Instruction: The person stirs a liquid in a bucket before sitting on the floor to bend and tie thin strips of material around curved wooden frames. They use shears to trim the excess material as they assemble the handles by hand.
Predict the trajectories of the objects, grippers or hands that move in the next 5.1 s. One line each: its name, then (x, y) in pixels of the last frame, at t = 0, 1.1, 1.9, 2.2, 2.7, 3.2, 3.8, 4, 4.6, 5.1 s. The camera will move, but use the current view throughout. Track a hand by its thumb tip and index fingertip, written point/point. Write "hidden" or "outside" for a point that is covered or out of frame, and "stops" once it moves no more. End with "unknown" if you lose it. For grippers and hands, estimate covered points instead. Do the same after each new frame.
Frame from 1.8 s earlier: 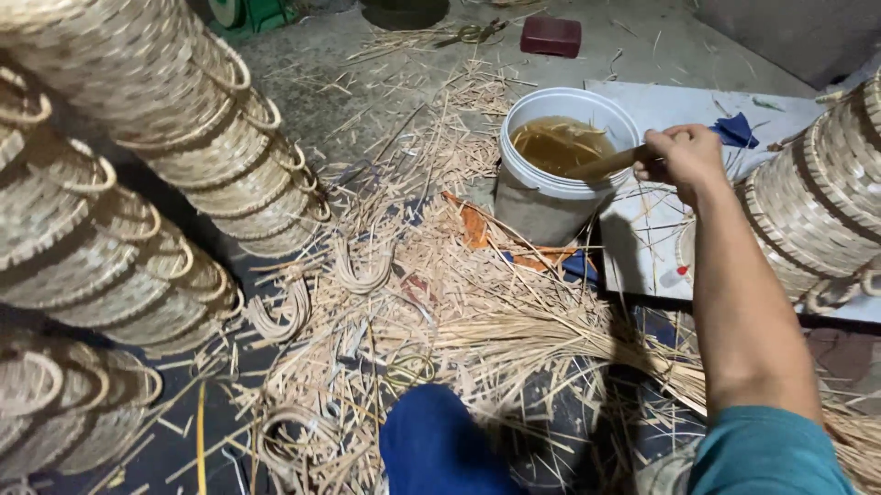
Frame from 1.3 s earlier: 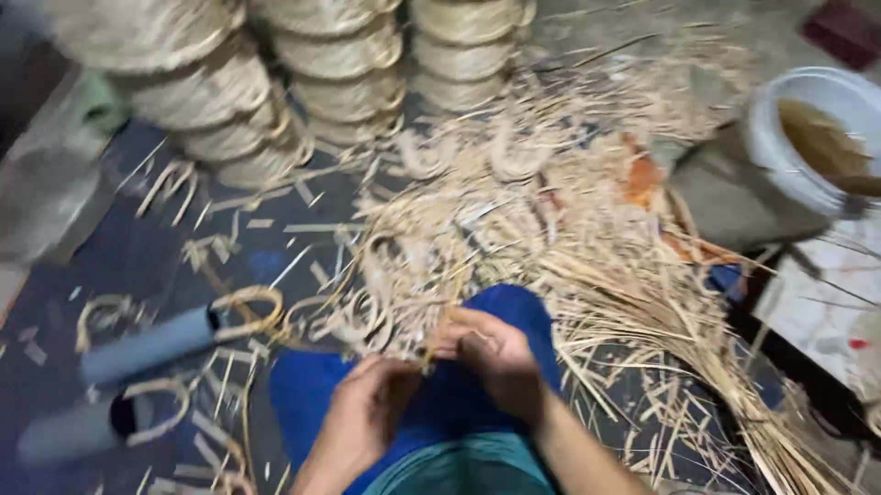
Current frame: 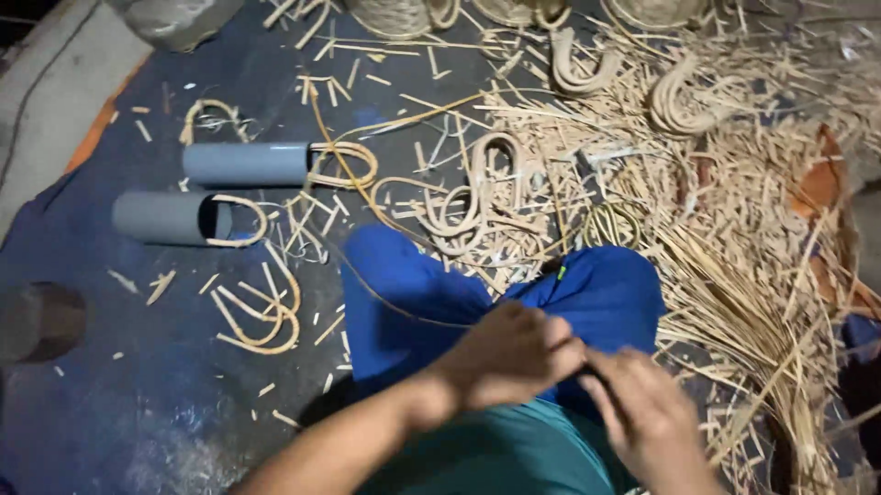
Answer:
thin yellow-orange binding strip: (379, 296) (515, 317) (442, 285) (500, 328) (425, 313) (402, 347) (516, 328) (581, 326) (591, 320) (587, 311)
pale U-shaped wooden handle frame: (452, 228) (452, 228) (452, 228) (452, 228) (452, 228) (452, 228) (452, 228) (452, 228) (452, 228) (455, 210)
left hand: (546, 371)/(559, 353) (469, 346)/(477, 337) (530, 337)/(519, 331) (459, 348)/(464, 341) (488, 365)/(499, 353) (517, 352)/(510, 356) (461, 317)/(456, 311) (366, 233)/(359, 230) (429, 212)/(399, 213) (468, 248)/(470, 227)
right hand: (610, 394)/(622, 362) (786, 396)/(831, 362) (614, 359)/(633, 316) (771, 355)/(781, 331) (604, 360)/(604, 344) (560, 368)/(560, 347) (560, 352)/(560, 343) (618, 369)/(620, 357) (601, 365)/(598, 359) (600, 350)/(600, 337)

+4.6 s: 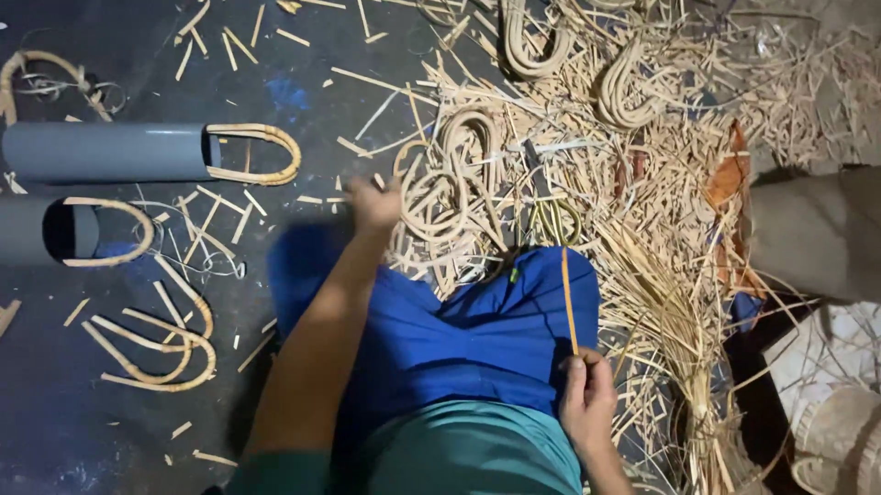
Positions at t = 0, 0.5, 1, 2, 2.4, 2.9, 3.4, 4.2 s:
thin yellow-orange binding strip: (570, 313) (571, 309) (588, 306) (604, 302) (511, 396) (595, 357) (587, 384) (588, 423)
pale U-shaped wooden handle frame: (429, 227) (436, 197) (396, 185) (602, 340) (528, 323) (604, 404) (611, 420) (624, 444)
left hand: (395, 177)/(359, 175) (441, 225)/(443, 200) (365, 189)/(354, 175) (488, 264)/(493, 247) (479, 279)/(480, 265) (511, 364)/(512, 350) (520, 395)/(527, 366) (540, 435)/(551, 411)
right hand: (577, 361)/(574, 352) (581, 351)/(581, 336) (596, 346)/(595, 332) (627, 349)/(623, 341) (577, 409)/(576, 402) (627, 390)/(634, 369) (623, 410)/(621, 392) (620, 446)/(613, 424)

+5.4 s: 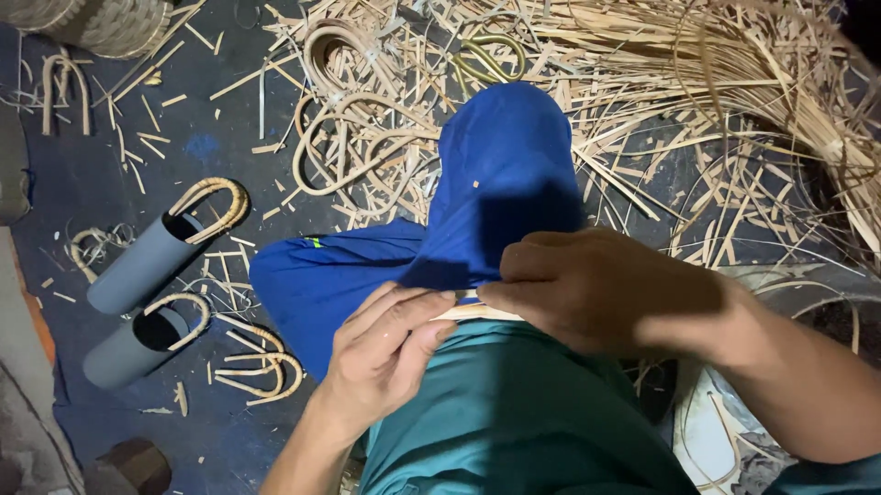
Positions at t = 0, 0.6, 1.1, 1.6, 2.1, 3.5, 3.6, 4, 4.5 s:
thin yellow-orange binding strip: (471, 298) (472, 281) (494, 230) (447, 270) (453, 273) (550, 296) (561, 242) (559, 347) (430, 221)
pale U-shaped wooden handle frame: (447, 315) (434, 310) (422, 251) (417, 244) (420, 244) (438, 267) (442, 269) (419, 248) (369, 277)
left hand: (451, 323)/(445, 294) (439, 317)/(432, 296) (416, 264)/(411, 252) (414, 255)/(410, 242) (416, 255)/(417, 243) (443, 274)/(442, 269) (446, 275)/(445, 267) (416, 262)/(414, 249) (373, 282)/(371, 253)
right hand: (512, 321)/(488, 299) (527, 296)/(496, 274) (536, 242)/(530, 231) (461, 290)/(463, 287) (471, 308)/(465, 294) (453, 254)/(445, 239) (439, 228)/(439, 222) (481, 293)/(476, 289) (451, 242)/(447, 244)

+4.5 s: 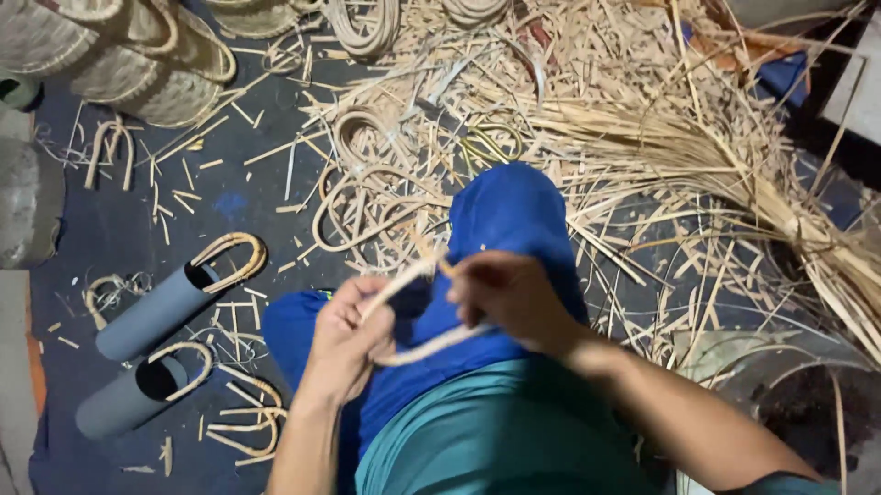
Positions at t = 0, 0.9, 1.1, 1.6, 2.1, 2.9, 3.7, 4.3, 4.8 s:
thin yellow-orange binding strip: (443, 264) (387, 389) (370, 378) (385, 369) (433, 391) (403, 421) (442, 397) (389, 285) (447, 272)
pale U-shaped wooden handle frame: (385, 309) (289, 293) (273, 293) (237, 282) (393, 260) (340, 295) (326, 282) (332, 290) (409, 319)
gold-handled shears: (471, 132) (471, 132) (466, 136) (518, 134) (517, 286) (512, 306) (544, 163) (516, 127) (516, 127)
left hand: (389, 313)/(389, 288) (307, 288)/(313, 289) (287, 287)/(287, 285) (253, 286)/(257, 284) (398, 280)/(393, 274) (349, 285)/(357, 270) (368, 297)/(364, 285) (349, 301)/(336, 273) (408, 323)/(410, 300)
right hand: (461, 283)/(456, 286) (496, 156)/(511, 146) (496, 167)/(501, 137) (524, 148)/(556, 129) (531, 331)/(538, 278) (519, 340)/(529, 305) (543, 194)/(582, 182) (405, 310)/(405, 299) (484, 271)/(466, 262)

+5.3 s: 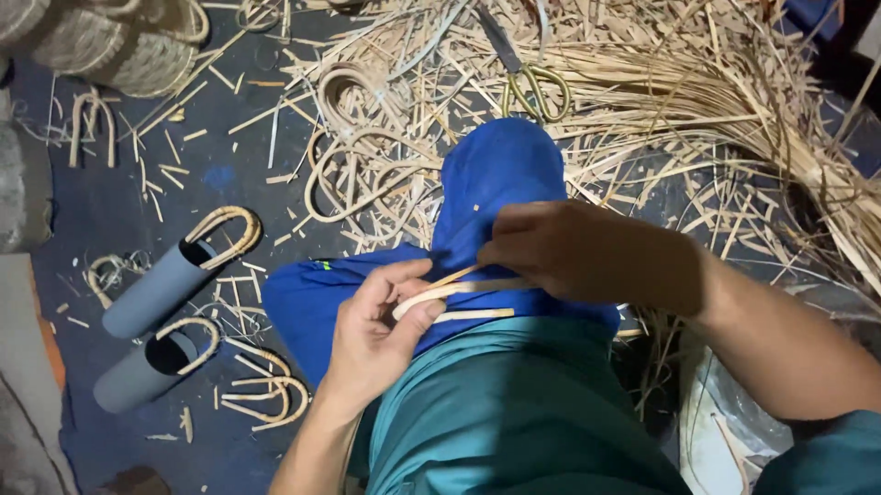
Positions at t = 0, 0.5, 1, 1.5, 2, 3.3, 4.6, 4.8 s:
thin yellow-orange binding strip: (461, 274) (453, 277) (450, 280) (469, 253) (459, 286) (523, 207) (503, 365) (632, 305)
pale U-shaped wooden handle frame: (424, 298) (422, 293) (422, 294) (420, 286) (415, 254) (433, 265) (421, 269) (440, 271)
left hand: (435, 306)/(425, 270) (429, 307)/(424, 283) (427, 304)/(425, 287) (417, 300)/(410, 283) (406, 265)/(409, 259) (430, 273)/(426, 266) (435, 268)/(438, 262) (441, 278)/(435, 271)
right hand: (510, 284)/(482, 271) (505, 283)/(485, 278) (498, 286)/(478, 284) (511, 245)/(508, 238) (495, 320)/(493, 314) (422, 239)/(448, 245) (454, 275)/(445, 264) (453, 261)/(437, 254)

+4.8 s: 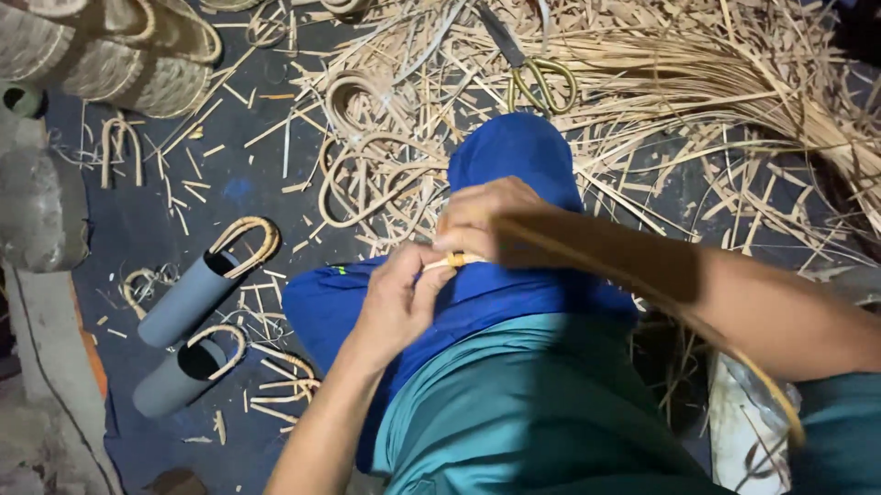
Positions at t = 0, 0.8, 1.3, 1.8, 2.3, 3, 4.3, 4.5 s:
thin yellow-orange binding strip: (640, 289) (517, 287) (512, 324) (615, 308) (698, 141) (553, 302) (628, 248) (625, 243)
pale U-shaped wooden handle frame: (446, 263) (429, 243) (438, 237) (445, 266) (455, 267) (444, 242) (458, 264) (463, 271)
left hand: (447, 270)/(442, 264) (418, 251)/(426, 239) (426, 249)/(434, 236) (449, 275)/(452, 265) (450, 273)/(448, 258) (429, 258)/(435, 246) (452, 273)/(440, 263) (450, 276)/(452, 260)
right hand: (457, 252)/(441, 247) (667, 294)/(685, 292) (562, 223)/(569, 229) (452, 264)/(446, 259) (435, 245)/(465, 262) (697, 211)/(701, 201) (457, 248)/(450, 245) (443, 247)/(470, 257)

